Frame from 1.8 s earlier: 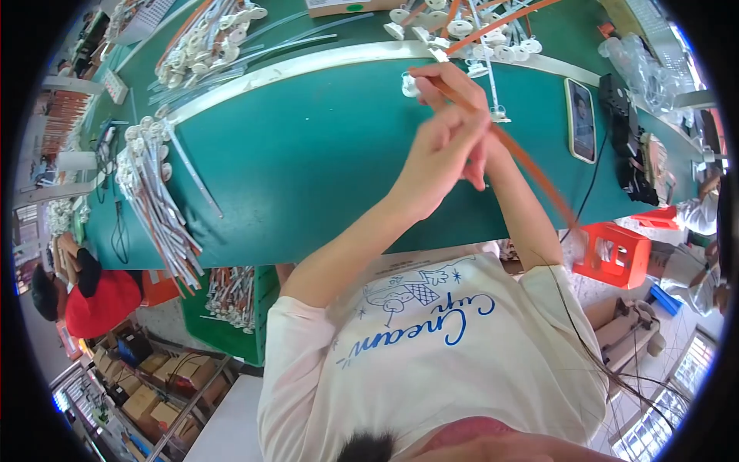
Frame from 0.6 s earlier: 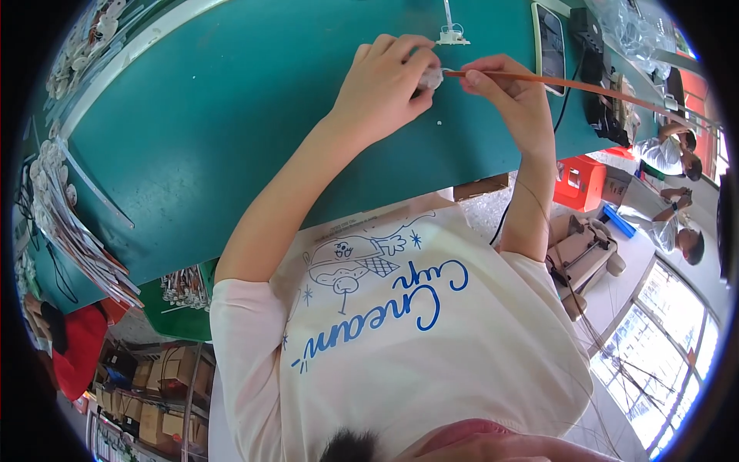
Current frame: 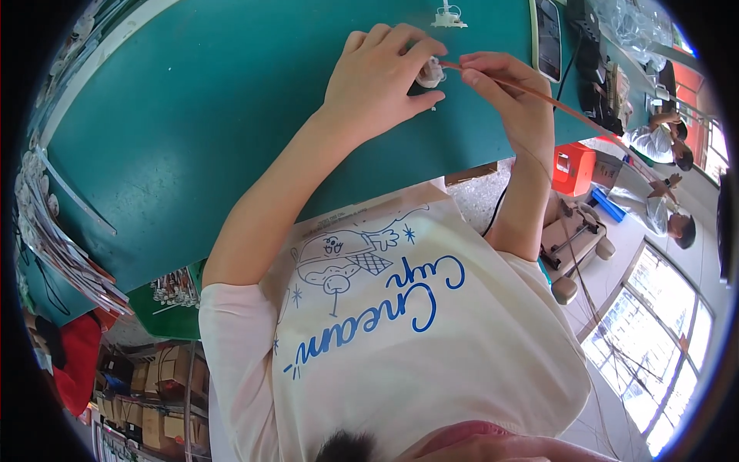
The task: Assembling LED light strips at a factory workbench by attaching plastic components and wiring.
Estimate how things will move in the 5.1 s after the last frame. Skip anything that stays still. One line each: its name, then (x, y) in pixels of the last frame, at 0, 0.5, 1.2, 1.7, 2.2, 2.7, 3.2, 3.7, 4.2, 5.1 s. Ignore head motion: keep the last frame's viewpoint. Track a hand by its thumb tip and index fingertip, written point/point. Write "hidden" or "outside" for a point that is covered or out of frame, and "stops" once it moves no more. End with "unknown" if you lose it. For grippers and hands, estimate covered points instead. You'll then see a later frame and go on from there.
long LED strip with orange back and white round base: (548, 100) (536, 93) (552, 71) (556, 73) (538, 93) (544, 113) (541, 110) (551, 93) (562, 68) (554, 36)
left hand: (431, 84)/(432, 58) (425, 80)/(424, 69) (433, 70)/(435, 36) (437, 71)/(434, 52) (434, 69)/(437, 56) (432, 74)/(435, 57) (432, 77)/(436, 61) (432, 78)/(443, 38) (435, 75)/(441, 37) (442, 70)/(447, 27)
right hand: (468, 71)/(469, 64) (467, 82)/(468, 72) (485, 50)/(475, 40) (487, 54)/(476, 46) (488, 60)/(481, 51) (508, 69)/(488, 64) (500, 72)/(489, 71) (486, 65)/(487, 59) (460, 55)/(472, 59) (464, 54)/(474, 56)

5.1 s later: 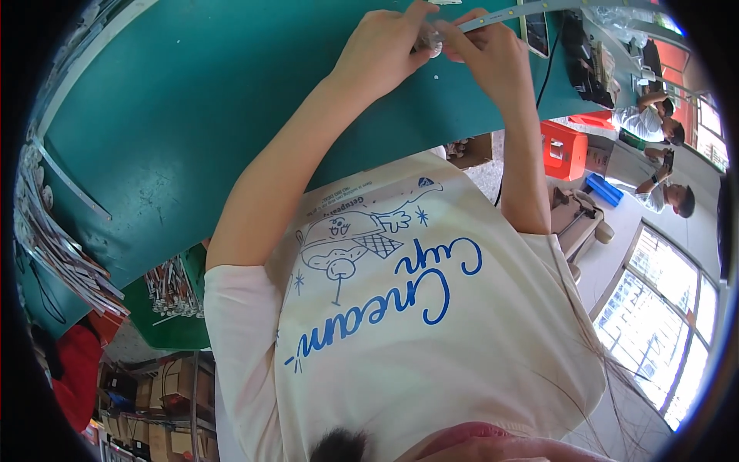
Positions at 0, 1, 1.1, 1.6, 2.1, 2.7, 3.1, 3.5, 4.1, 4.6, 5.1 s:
long LED strip with orange back and white round base: (533, 8) (500, 2) (485, 9) (541, 24) (543, 29) hidden hidden hidden hidden hidden hidden
long LED strip with orange back and white round base: (70, 182) (70, 182) (70, 182) (70, 182) (70, 182) (82, 155) (466, 18) (535, 31) (535, 26) (533, 1) outside
left hand: (433, 47)/(435, 8) (424, 48)/(428, 12) (427, 48)/(430, 12) (429, 48)/(429, 11) (387, 15)/outside (85, 138)/(86, 133) (427, 54)/(411, 30) (381, 49)/(381, 30) (398, 50)/(405, 13) stops
right hand: (453, 32)/(462, 35) (461, 22)/(472, 24) (465, 17)/(475, 22) (458, 31)/(462, 35) (455, 31)/(461, 33) outside (342, 3)/outside (433, 26)/(414, 23) (430, 30)/(430, 22) (421, 25)/(425, 20) (421, 20)/(424, 17)

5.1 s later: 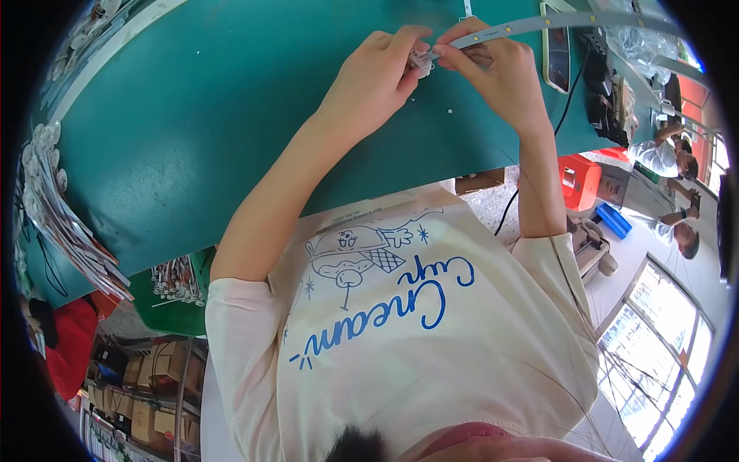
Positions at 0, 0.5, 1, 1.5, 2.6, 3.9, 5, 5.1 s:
long LED strip with orange back and white round base: (548, 21) (525, 20) (545, 33) (549, 43) (540, 34) (541, 26) (559, 51) (559, 50)
left hand: (416, 74)/(427, 38) (416, 74)/(425, 33) (424, 65)/(418, 28) stops

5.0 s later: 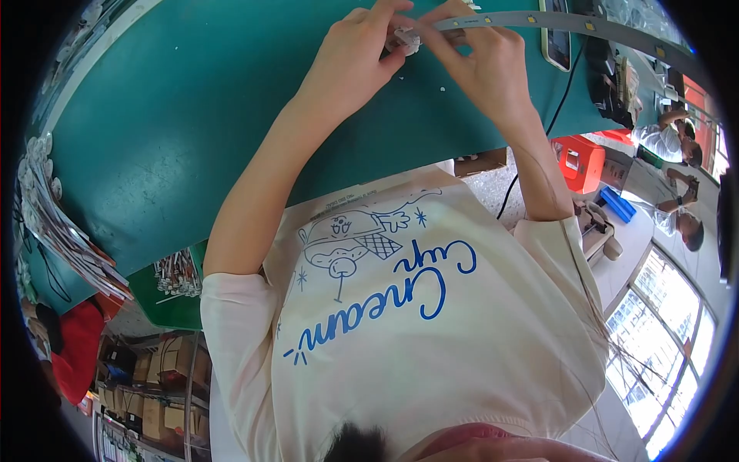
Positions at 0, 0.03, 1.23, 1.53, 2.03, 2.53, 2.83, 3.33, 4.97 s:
long LED strip with orange back and white round base: (554, 21) (554, 20) outside hidden hidden hidden hidden hidden hidden
long LED strip with orange back and white round base: hidden hidden hidden hidden hidden outside outside (141, 8) (193, 5)
long LED strip with orange back and white round base: hidden hidden hidden hidden hidden hidden (79, 186) outside (510, 42)
left hand: (412, 42)/(404, 2) (411, 42)/(404, 3) (68, 157)/(48, 158) (75, 192)/(63, 190) (50, 207)/(43, 207) (57, 188)/(55, 177) unknown
right hand: (422, 25)/(431, 19) (420, 25)/(429, 19) outside unknown

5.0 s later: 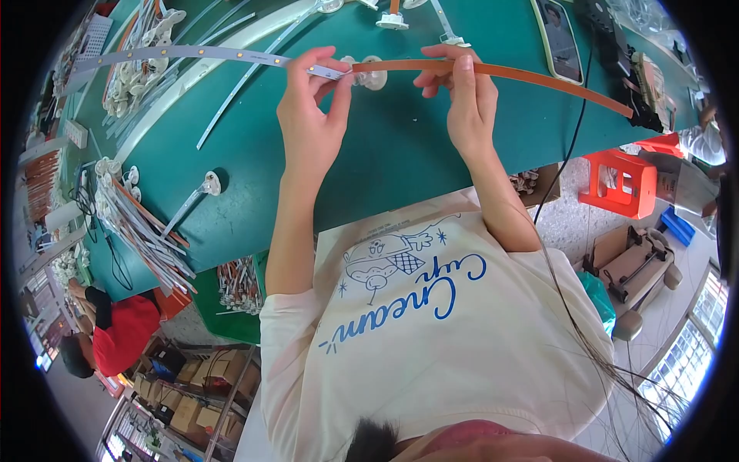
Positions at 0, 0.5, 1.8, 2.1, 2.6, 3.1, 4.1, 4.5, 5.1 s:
long LED strip with orange back and white round base: (497, 70) (506, 128) (549, 77) (539, 75) (549, 73) (557, 63) (527, 69) (524, 85) (533, 85)
long LED strip with orange back and white round base: (208, 52) (183, 99) (239, 153) stops
left hand: (354, 79)/(333, 52) (329, 84)/(314, 57) (433, 107)/(427, 83) (430, 103)/(418, 83) (438, 113)/(430, 89) (439, 107)/(424, 83) (440, 100)/(433, 80) stops
right hand: (465, 54)/(423, 53) (413, 103)/(401, 98) (497, 62)/(492, 60) (454, 79)/(453, 74) (459, 82)/(457, 73) (461, 84)/(465, 77) (478, 63)/(476, 56) (470, 78)/(474, 65) (478, 75)/(484, 65)

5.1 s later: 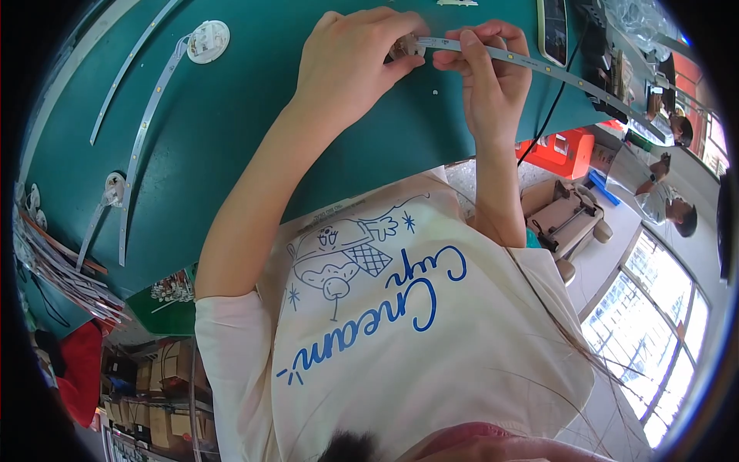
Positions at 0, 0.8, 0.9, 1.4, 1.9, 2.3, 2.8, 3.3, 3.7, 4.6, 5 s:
long LED strip with orange back and white round base: (131, 55) (131, 55) (131, 55) (131, 55) (131, 55) outside outside (606, 65) (573, 68) (565, 76) (561, 79)
long LED strip with orange back and white round base: (537, 66) (558, 49) (557, 46) (564, 19) (583, 10) hidden hidden hidden hidden hidden hidden
left hand: (416, 58)/(417, 33) (420, 53)/(410, 14) (418, 52)/(409, 12) (417, 48)/(412, 8) (379, 13)/outside outside unknown
right hand: (472, 37)/(478, 27) (444, 36)/(454, 36) (436, 34)/(452, 34) (435, 23)/(450, 29) (443, 10)/(453, 15) unknown

